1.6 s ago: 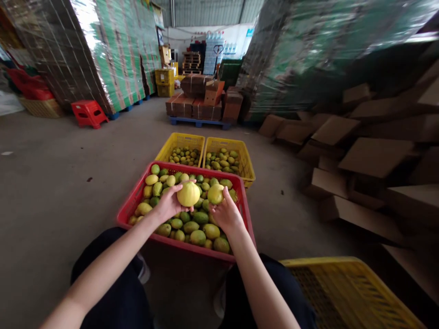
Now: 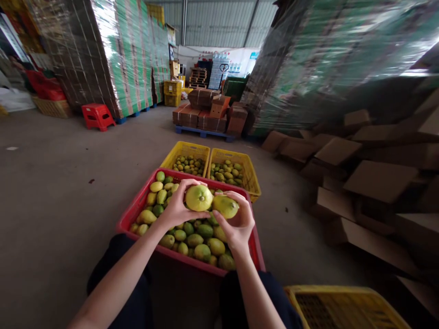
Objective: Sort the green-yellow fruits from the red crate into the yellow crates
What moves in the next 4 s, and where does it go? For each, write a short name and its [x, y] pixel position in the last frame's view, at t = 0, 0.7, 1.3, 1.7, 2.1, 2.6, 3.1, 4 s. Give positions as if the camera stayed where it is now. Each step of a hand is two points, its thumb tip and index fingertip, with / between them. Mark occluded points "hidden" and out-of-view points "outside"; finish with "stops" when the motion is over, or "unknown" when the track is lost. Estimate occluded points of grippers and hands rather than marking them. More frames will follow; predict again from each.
small yellow-green fruit: [225, 207] [222, 208] [220, 207] [220, 206] [219, 206] [218, 211] [215, 206] hidden
left hand: [211, 217]/[199, 186] [209, 221]/[199, 187] [207, 216]/[200, 189] [192, 191]/[203, 201] [192, 185]/[200, 188] [186, 183]/[199, 190] [187, 185]/[197, 190] [184, 190]/[197, 194]

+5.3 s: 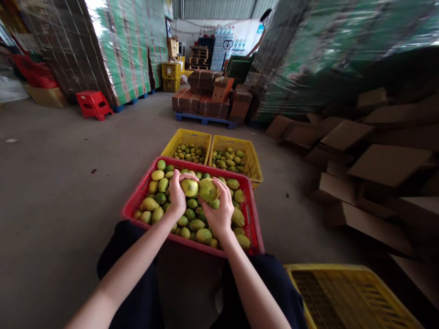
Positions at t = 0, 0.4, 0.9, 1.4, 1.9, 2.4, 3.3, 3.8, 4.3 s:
plump pale yellow-green fruit: [208, 190] [208, 190] [216, 193] [216, 192] [218, 196] [219, 196] [214, 199] [215, 198] [215, 193]
left hand: [176, 170]/[192, 181] [178, 173]/[190, 177] [190, 178]/[200, 181] [188, 176]/[196, 174] [188, 176]/[196, 176] [190, 174]/[197, 177] [191, 179]/[197, 177] stops
right hand: [204, 195]/[211, 179] [201, 195]/[212, 182] [222, 189]/[212, 190] [222, 184]/[217, 184] [223, 186]/[219, 185] [226, 186]/[221, 188] [221, 189]/[217, 188] [221, 189]/[216, 189] [219, 187]/[212, 186]

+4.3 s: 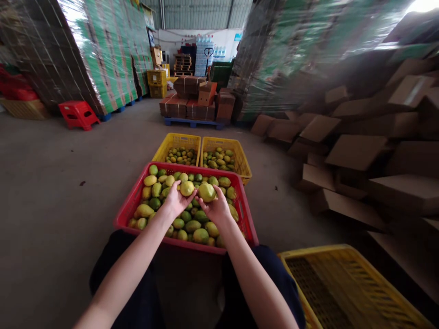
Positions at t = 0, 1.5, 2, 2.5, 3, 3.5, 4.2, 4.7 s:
small yellow-green fruit: [187, 188] [190, 144] hidden hidden hidden hidden hidden hidden
plump pale yellow-green fruit: [206, 192] [239, 222] [212, 289] hidden hidden hidden hidden hidden
large yellow fruit: [212, 229] [212, 229] [212, 229] [212, 229] [212, 229] [212, 229] [234, 201] [263, 214]
left hand: [180, 180]/[189, 180] [168, 171]/[175, 179] [172, 230]/[171, 237] [171, 231]/[171, 236] [159, 215]/[160, 219] [159, 219]/[160, 217] [161, 219]/[162, 219] [178, 209]/[175, 208]
right hand: [210, 186]/[204, 185] [239, 207]/[235, 209] [201, 270]/[204, 275] unknown

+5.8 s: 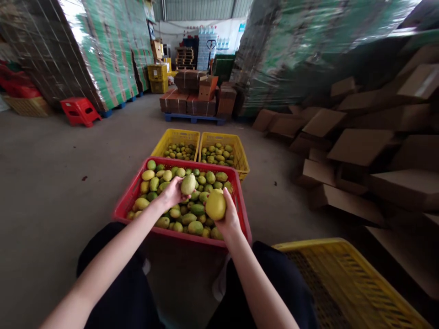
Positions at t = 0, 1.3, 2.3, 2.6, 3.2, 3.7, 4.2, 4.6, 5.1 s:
large yellow fruit: [215, 205] [207, 196] [200, 196] [202, 191] [203, 194] [199, 199] [204, 198] stops
small green fruit with pale side: [188, 185] [186, 194] [181, 190] [182, 190] [179, 187] [180, 190] stops
left hand: [184, 176]/[192, 184] [185, 177]/[184, 184] [174, 173]/[185, 184] [185, 176]/[183, 180] [177, 176]/[183, 179] [179, 180]/[179, 181] [174, 182]/[179, 182] [179, 178]/[179, 181] [175, 184]/[181, 180]
right hand: [225, 187]/[218, 193] [215, 182]/[209, 183] [197, 198]/[204, 181] [203, 187]/[205, 184] [210, 181]/[204, 182] [205, 182]/[200, 185] [211, 186]/[204, 188] [207, 183]/[204, 187] [209, 189]/[202, 186]

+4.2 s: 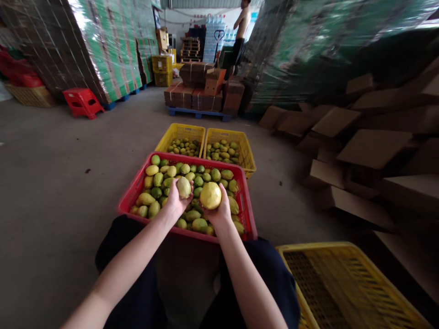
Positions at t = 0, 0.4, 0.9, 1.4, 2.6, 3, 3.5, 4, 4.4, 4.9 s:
left hand: [180, 178]/[186, 178] [185, 175]/[186, 178] [180, 180]/[187, 177] [179, 178]/[182, 179] [179, 175]/[186, 177] [185, 176]/[187, 181] [174, 176]/[179, 180] [175, 179]/[180, 176] [176, 178]/[177, 175] [181, 176]/[185, 177]
right hand: [219, 184]/[211, 186] [215, 181]/[211, 185] [217, 187]/[209, 184] [214, 187]/[208, 187] [207, 183]/[205, 186] [214, 182]/[210, 188] [219, 186]/[212, 190] [212, 182]/[206, 187] [209, 179]/[208, 180] [217, 181]/[212, 183]

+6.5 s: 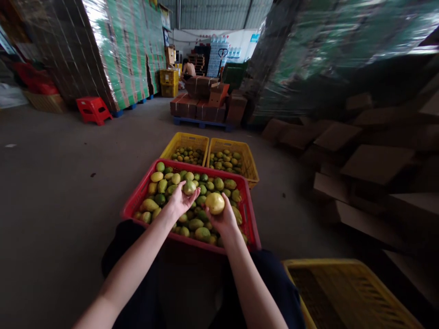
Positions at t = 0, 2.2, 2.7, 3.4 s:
oval green-yellow fruit: hidden [227, 193] [219, 181] [254, 170]
right hand: [219, 193]/[213, 196] [221, 191]/[223, 189] [216, 182]/[220, 179] [260, 161]/[251, 164]

